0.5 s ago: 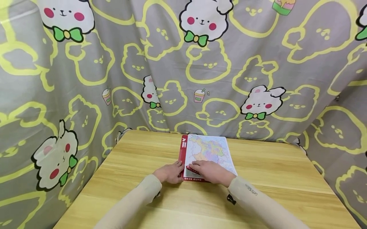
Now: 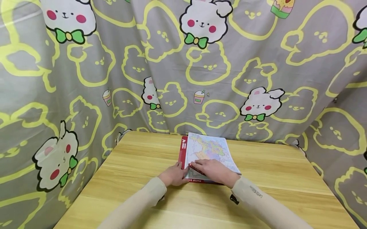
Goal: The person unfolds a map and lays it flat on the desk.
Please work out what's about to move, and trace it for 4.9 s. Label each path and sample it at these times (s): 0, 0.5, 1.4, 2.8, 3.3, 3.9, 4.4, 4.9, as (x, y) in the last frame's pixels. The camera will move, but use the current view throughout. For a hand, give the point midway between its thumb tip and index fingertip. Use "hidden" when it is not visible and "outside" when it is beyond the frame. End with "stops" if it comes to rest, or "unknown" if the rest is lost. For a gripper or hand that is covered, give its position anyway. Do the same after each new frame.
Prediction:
colorful folding map: (208, 158) (209, 157) (211, 157) (212, 154) (215, 151) (216, 150) (215, 150) (213, 152)
left hand: (189, 175) (189, 176) (184, 177) (172, 176) unknown
right hand: (196, 167) (200, 164) (213, 158) (231, 155) (238, 156) (245, 159) (248, 162) (249, 167)

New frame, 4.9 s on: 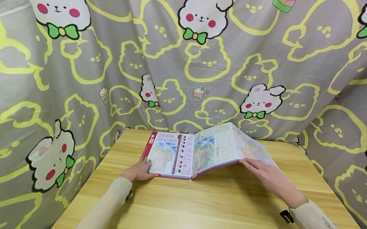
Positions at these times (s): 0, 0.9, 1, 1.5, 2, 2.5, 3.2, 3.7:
colorful folding map: (212, 151) (208, 154) (208, 154) (206, 155) (204, 156) stops
left hand: (152, 170) (147, 168) stops
right hand: (249, 167) (245, 175) (244, 176) (242, 179) (239, 181) (235, 184) stops

